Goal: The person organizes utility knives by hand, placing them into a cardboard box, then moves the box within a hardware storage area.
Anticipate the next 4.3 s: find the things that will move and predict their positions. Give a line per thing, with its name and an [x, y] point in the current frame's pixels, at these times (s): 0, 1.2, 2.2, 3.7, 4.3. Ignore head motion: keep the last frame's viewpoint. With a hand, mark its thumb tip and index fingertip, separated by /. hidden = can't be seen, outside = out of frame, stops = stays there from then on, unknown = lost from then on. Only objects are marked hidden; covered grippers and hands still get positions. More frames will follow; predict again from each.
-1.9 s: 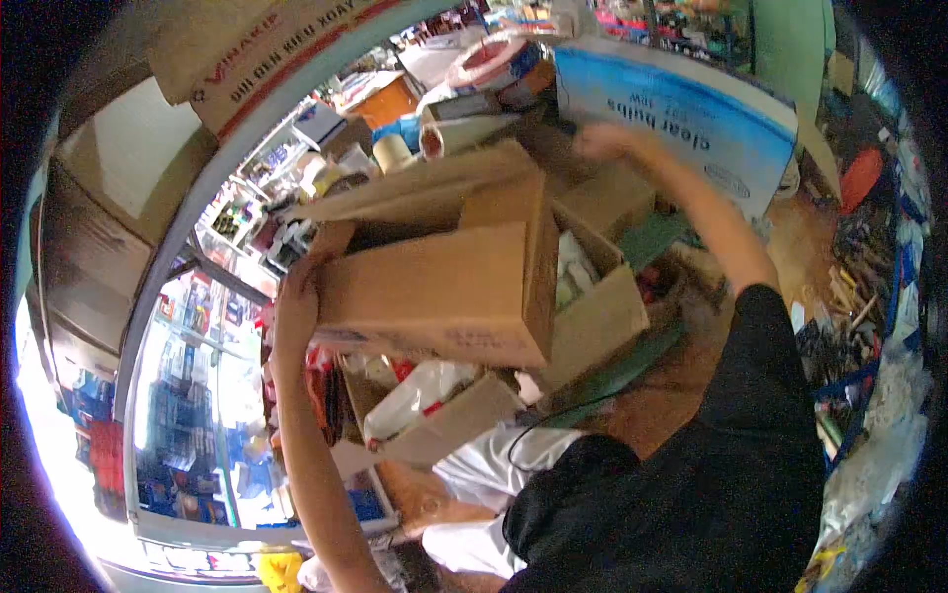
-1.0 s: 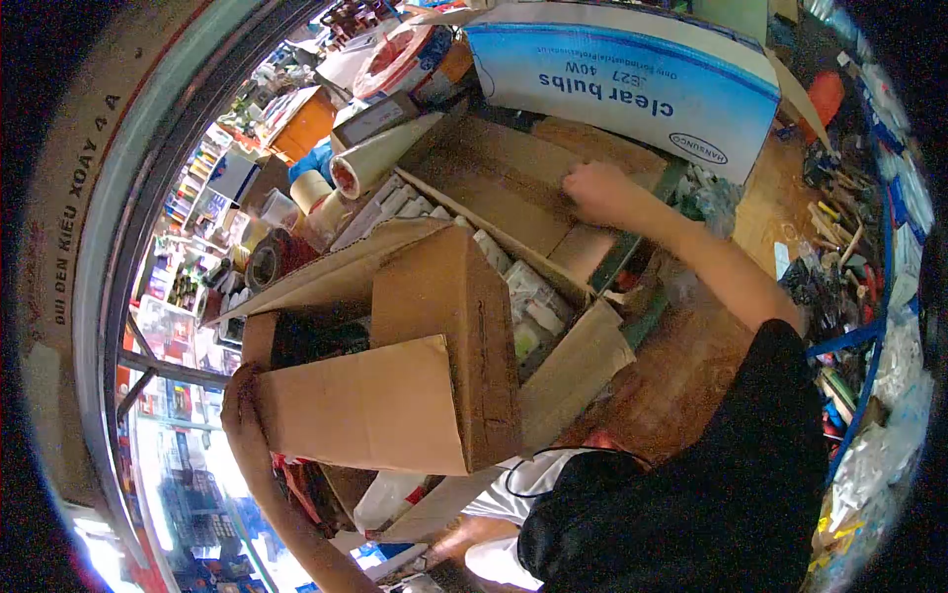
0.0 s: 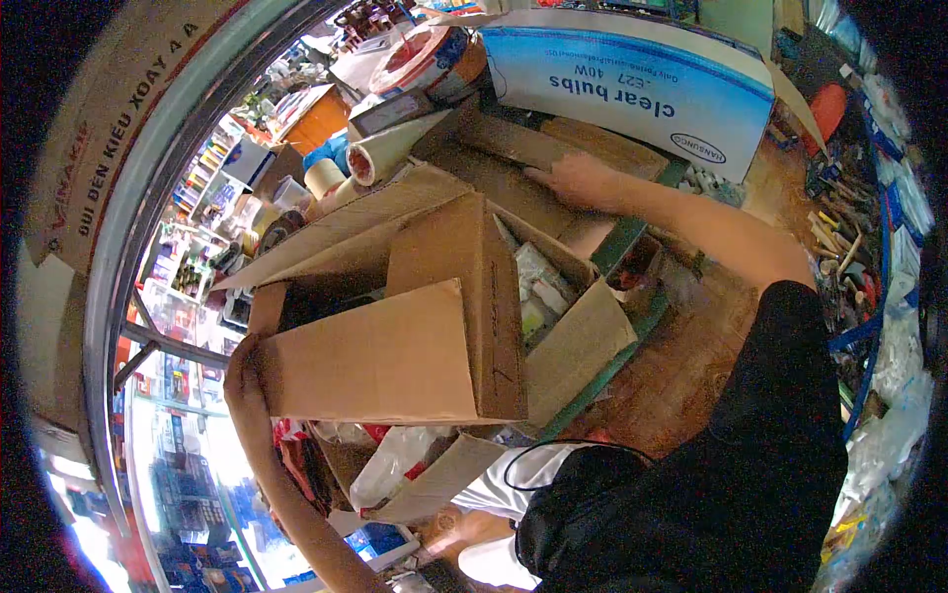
open brown cardboard box: [388, 314] [378, 310] [495, 135] [543, 140] [543, 130]
left hand: [245, 364]/[253, 341] [232, 370]/[219, 354] [302, 165]/[319, 161] [542, 208]/[538, 160] [540, 211]/[535, 164]
right hand: [557, 185]/[551, 178] [494, 269]/[472, 188] [696, 118]/[693, 54] [639, 205]/[635, 145] [644, 182]/[647, 144]

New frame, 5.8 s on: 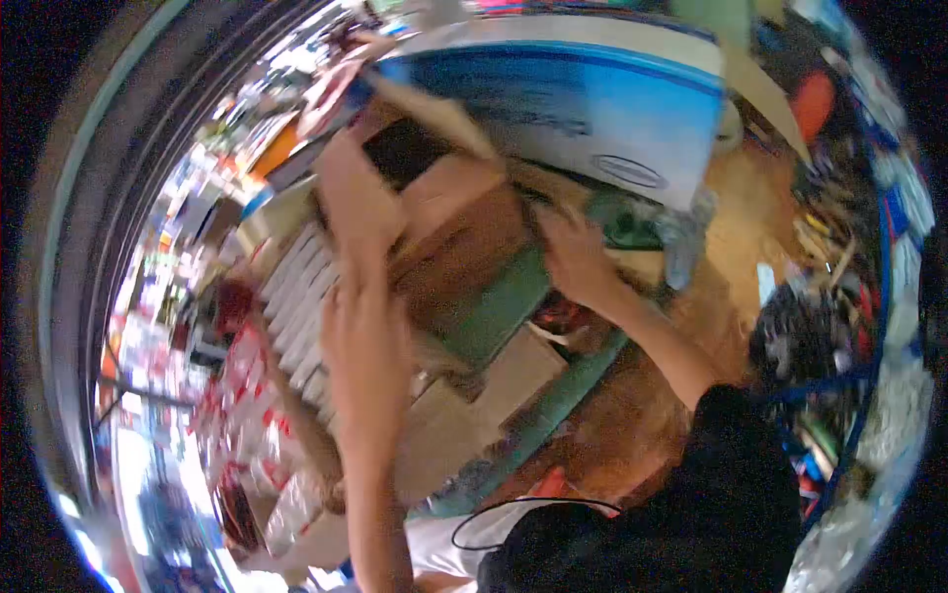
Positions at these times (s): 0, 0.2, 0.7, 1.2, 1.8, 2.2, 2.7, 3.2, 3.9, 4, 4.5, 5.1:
open brown cardboard box: [427, 200] [400, 193] [400, 193] hidden hidden hidden hidden hidden hidden hidden hidden hidden
left hand: [384, 300]/[374, 240] [457, 528]/[452, 505] outside [466, 579]/[468, 581] [474, 564]/[472, 565] [459, 572]/[436, 566] outside/[407, 591] outside outside outside outside/[153, 571] [169, 571]/[159, 552]
right hand: [552, 257]/[540, 213] [557, 243]/[545, 207] [428, 539]/[422, 540] [476, 575]/[476, 568] [491, 550]/[485, 549] [478, 563]/[469, 569] [438, 588]/[434, 592] outside outside outside [172, 591]/outside [176, 571]/[165, 571]

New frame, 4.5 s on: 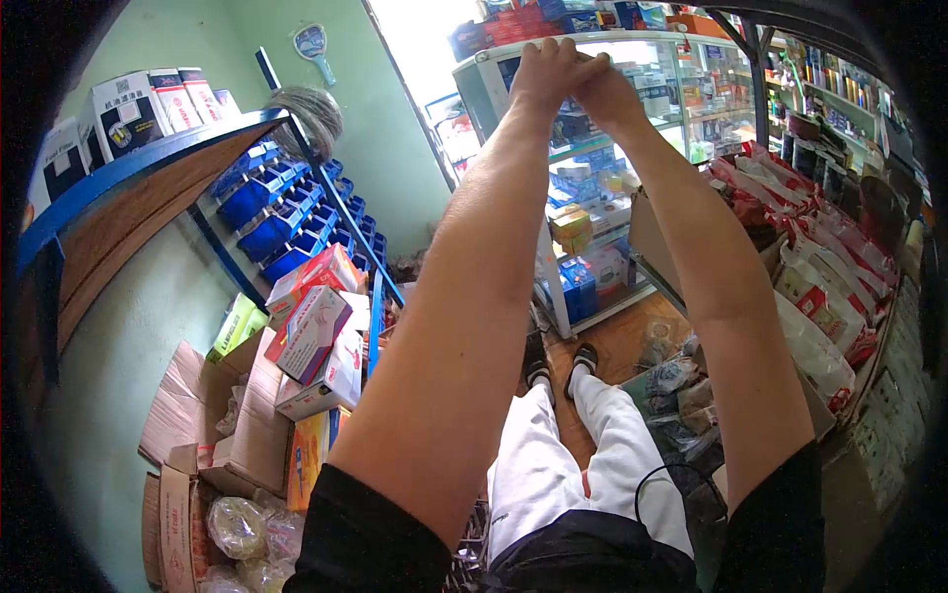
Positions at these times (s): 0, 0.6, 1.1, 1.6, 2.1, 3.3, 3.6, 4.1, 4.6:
left hand: [567, 70]/[601, 59] [607, 85]/[633, 77] [529, 299]/[541, 273] [554, 452]/[555, 453] [566, 447]/[570, 446] [529, 395]/[533, 385] [491, 475]/[489, 464] [478, 477]/[477, 476] [474, 476]/[475, 473]
right hand: [575, 81]/[565, 68] [610, 96]/[602, 79] [553, 308]/[536, 293] [564, 469]/[568, 465] [556, 470]/[554, 466] [549, 424]/[550, 423] [555, 429]/[554, 427] [539, 358]/[532, 348] [701, 200]/[720, 177]

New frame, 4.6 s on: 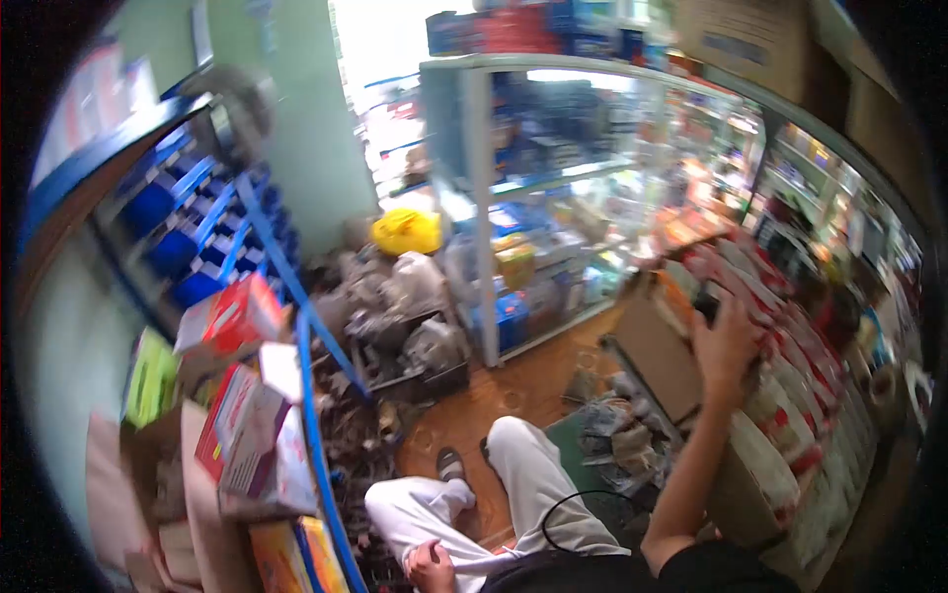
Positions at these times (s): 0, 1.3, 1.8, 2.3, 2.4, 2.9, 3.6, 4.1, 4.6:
rust-red cloth: hidden [485, 410] [448, 452] [441, 466] [438, 467] [441, 471] [446, 479] [450, 464] hidden
left hand: [438, 547]/[437, 543] [425, 552]/[426, 549] outside outside outside outside outside outside outside
right hand: [704, 317]/[727, 296] [503, 374]/[460, 369] [447, 433]/[424, 438] [437, 445]/[416, 455] [435, 450]/[415, 460] [398, 546]/[382, 554] [411, 495]/[393, 504] [445, 447]/[424, 456] unknown

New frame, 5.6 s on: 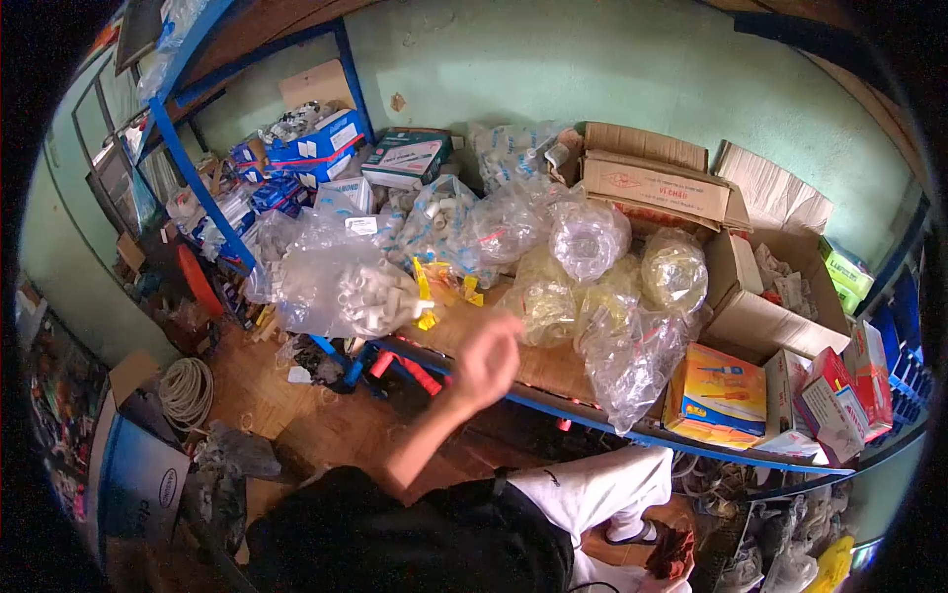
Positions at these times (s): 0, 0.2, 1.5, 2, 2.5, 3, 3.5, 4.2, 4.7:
rust-red cloth: hidden hidden [671, 554] [669, 566] [671, 564] [672, 573] [668, 575] stops
green test pencil box: [406, 156] [406, 156] [456, 99] [650, 212] [711, 356] [700, 372] [728, 387] [722, 372] [722, 372]
left hand: [510, 339]/[515, 332] [429, 170]/[422, 164] [414, 114]/[436, 101] [602, 184]/[626, 192] [714, 324]/[710, 331] [733, 342]/[717, 352] [734, 421]/[769, 391] [708, 439]/[735, 433] [737, 435]/[751, 441]

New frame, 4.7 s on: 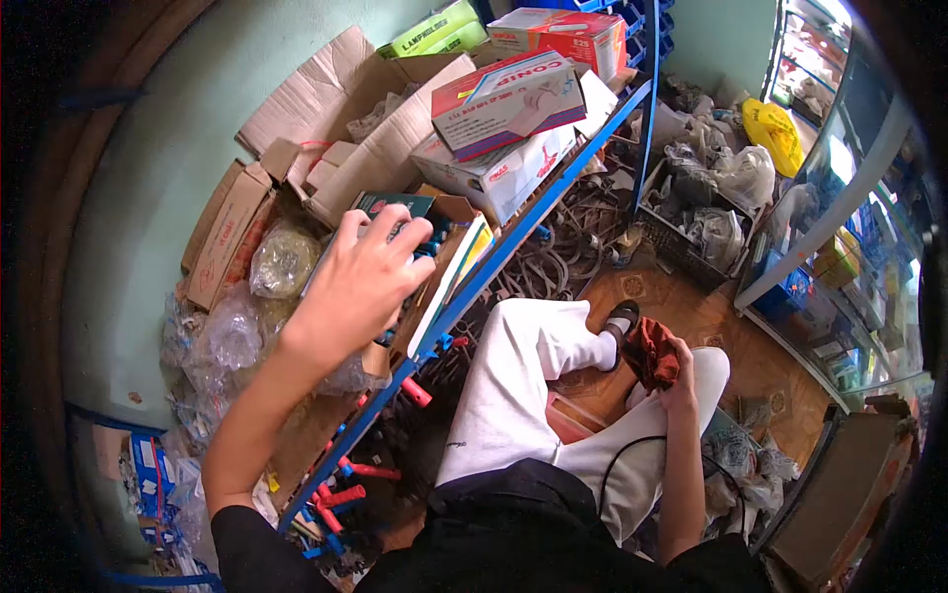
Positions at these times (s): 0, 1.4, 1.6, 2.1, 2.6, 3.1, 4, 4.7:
rust-red cloth: [653, 353] [673, 418] [680, 435] [644, 422] [719, 399] [745, 477] [674, 477] [688, 486]
blue tester screwdriver: hidden [566, 424] [548, 419] [592, 452] [632, 480] [667, 504] [602, 496] hidden
left hand: [406, 279]/[423, 261] [529, 432]/[532, 412] [516, 427]/[532, 403] [601, 450]/[603, 439] [643, 444]/[642, 437] [678, 559]/[666, 541] [614, 529]/[620, 507] [654, 468]/[654, 466]
right hand: [675, 335]/[657, 328] [702, 429]/[688, 392] [715, 448]/[698, 406] [625, 447]/[666, 396] [737, 382]/[721, 364] [768, 480]/[752, 466] [702, 477]/[691, 461] [719, 491]/[706, 464]

